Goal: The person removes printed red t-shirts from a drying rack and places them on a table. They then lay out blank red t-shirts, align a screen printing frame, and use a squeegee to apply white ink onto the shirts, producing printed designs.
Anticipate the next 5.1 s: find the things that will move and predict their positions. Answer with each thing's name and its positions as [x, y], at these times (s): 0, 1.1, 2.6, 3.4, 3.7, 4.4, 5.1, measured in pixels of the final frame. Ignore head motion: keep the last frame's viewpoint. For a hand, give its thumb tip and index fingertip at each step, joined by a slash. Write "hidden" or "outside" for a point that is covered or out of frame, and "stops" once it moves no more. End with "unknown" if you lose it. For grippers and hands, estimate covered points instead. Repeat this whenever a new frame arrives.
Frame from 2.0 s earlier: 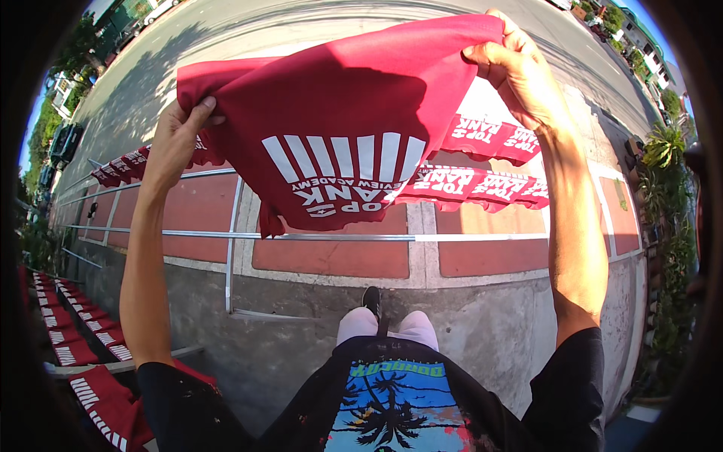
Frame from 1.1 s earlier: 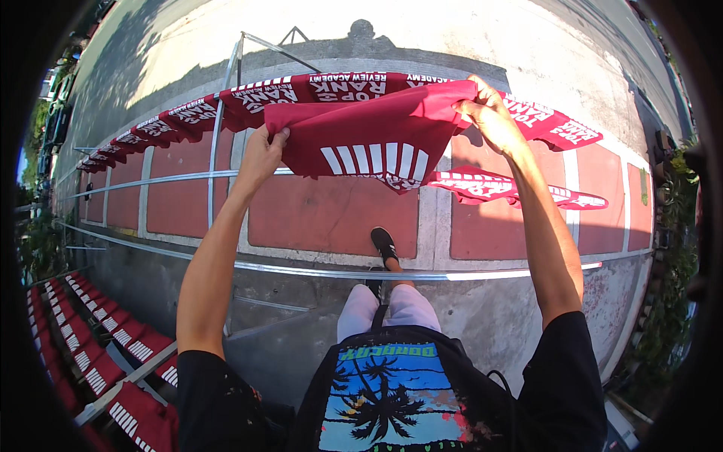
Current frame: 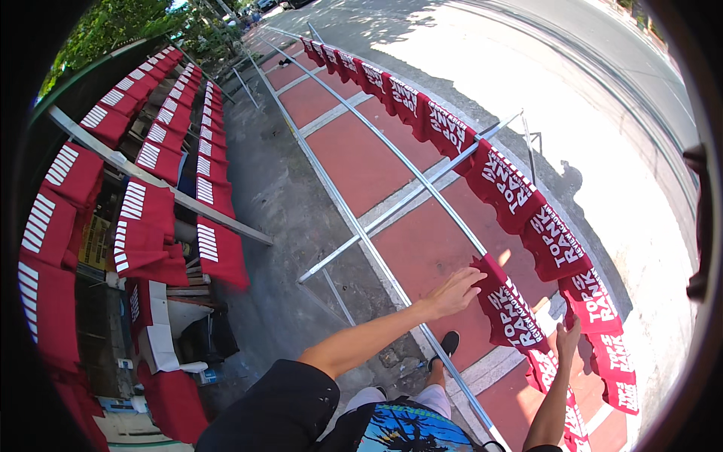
red printed t-shirt: hidden hidden [141, 309] [117, 297] [114, 302] [104, 309] [152, 347]
left hand: [477, 290]/[483, 275] [288, 442]/[290, 439] [146, 281]/[144, 273] [101, 274]/[102, 276] [97, 273]/[98, 273] [77, 270]/[79, 265] [132, 316]/[138, 307]
right hand: [559, 326]/[576, 314] [237, 388]/[236, 380] [152, 326]/[158, 328] [138, 316]/[141, 315] [136, 317]/[140, 319] [107, 319]/[109, 314] [158, 425]/[162, 426]

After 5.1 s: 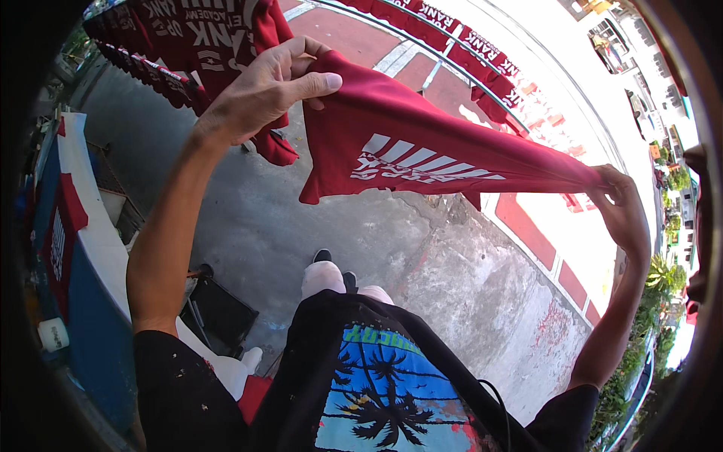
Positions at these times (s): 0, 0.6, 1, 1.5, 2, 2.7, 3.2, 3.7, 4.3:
red printed t-shirt: [412, 147] [497, 168] [523, 178] [558, 98] [576, 62] [561, 39] [546, 25] [517, 38] [489, 64]
left hand: [334, 82]/[336, 68] [441, 101]/[438, 97] [487, 106]/[485, 106] [546, 39]/[540, 36] [571, 18]/[563, 12] outside outside outside [481, 28]/[480, 29]
right hand: [589, 184]/[587, 176] [589, 173]/[580, 154] [596, 191]/[599, 183] [618, 130]/[621, 127] [623, 72]/[622, 65] [607, 42]/[606, 33] [589, 35]/[588, 29] [564, 47]/[560, 38] [529, 67]/[527, 62]

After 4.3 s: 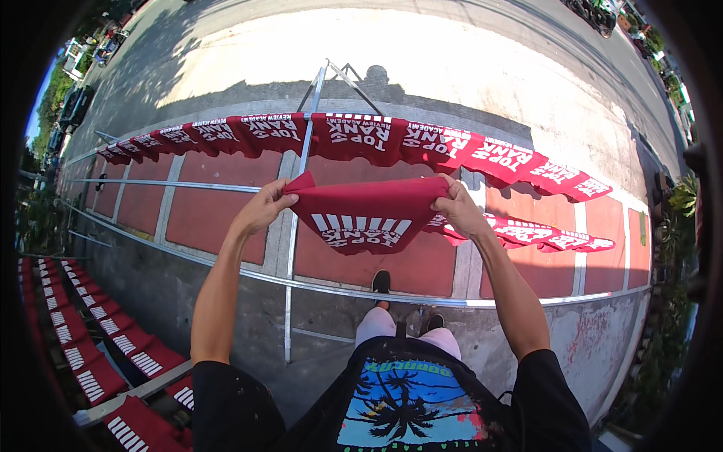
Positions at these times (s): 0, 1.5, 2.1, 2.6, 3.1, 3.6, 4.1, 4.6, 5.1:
red printed t-shirt: [364, 215] [368, 183] [364, 217] stops
left hand: [299, 196]/[300, 195] [334, 147]/[336, 137] [347, 307]/[342, 302] [458, 426]/[455, 425] [417, 450]/[414, 446] outside outside [149, 446]/[147, 444] [144, 425]/[140, 422]
right hand: [433, 204]/[426, 188] [427, 148]/[426, 135] [461, 259]/[464, 244] [454, 361]/[450, 351] [399, 419]/[394, 410] outside outside [180, 451]/[187, 444] [183, 448]/[187, 446]

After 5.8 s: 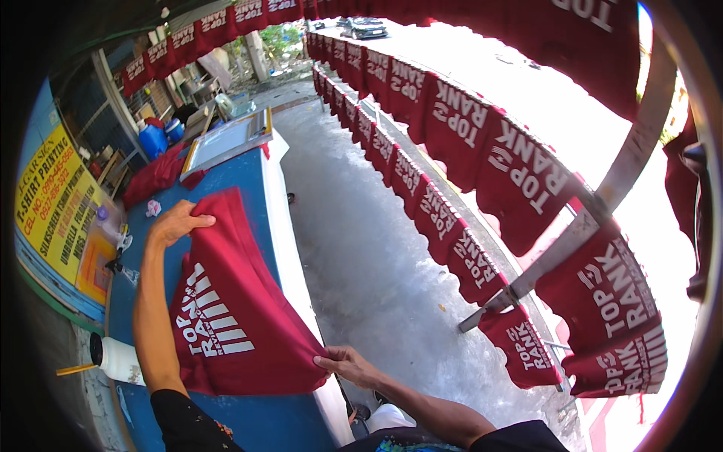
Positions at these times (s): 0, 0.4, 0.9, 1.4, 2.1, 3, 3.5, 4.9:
red printed t-shirt: [232, 311] [325, 334] hidden hidden hidden hidden [690, 264] [648, 248]
left hand: [212, 221]/[215, 214] [178, 142]/[194, 113] [646, 330]/[632, 277] [622, 425]/[616, 426] [652, 373]/[651, 373] [692, 208]/[689, 205] [676, 183]/[673, 183] [630, 228]/[629, 231]
right hand: [314, 359]/[308, 363] [442, 425]/[419, 419] unknown

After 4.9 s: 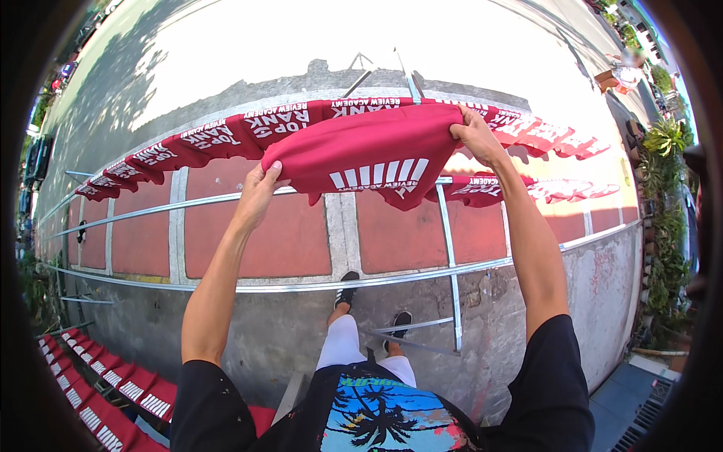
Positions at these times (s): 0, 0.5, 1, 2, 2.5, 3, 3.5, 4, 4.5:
red printed t-shirt: [367, 153] [363, 143] [363, 137] [362, 189] [362, 189] [362, 189] [362, 189] hidden hidden
thin bent stick: hidden hidden hidden hidden hidden hidden [525, 408] [559, 440] outside
left hand: [277, 160]/[288, 151] [276, 134]/[287, 127] [274, 127]/[282, 123] [305, 162]/[299, 157] [332, 219]/[332, 211] unknown
right hand: [451, 131]/[441, 116] [448, 106]/[446, 99] [441, 101]/[440, 92] [414, 154]/[410, 140] [533, 276]/[537, 261] outside [511, 429]/[517, 421] [505, 441]/[506, 436] [414, 423]/[407, 418]

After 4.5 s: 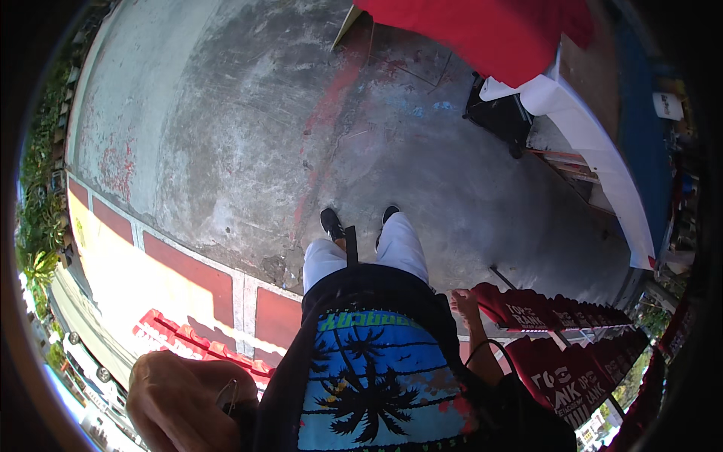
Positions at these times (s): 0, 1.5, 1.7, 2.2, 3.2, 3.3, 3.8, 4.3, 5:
blue table mat: [644, 158] [644, 158] [644, 158] [644, 158] [612, 104] [612, 107] [623, 98] [627, 88] [639, 96]
right hand: [450, 290]/[451, 289] [481, 235]/[476, 236] [503, 239]/[497, 240] [621, 147]/[624, 149] [617, 101]/[623, 104] [617, 101]/[622, 104] [618, 105]/[622, 105] [621, 108]/[624, 107] [617, 100]/[620, 103]

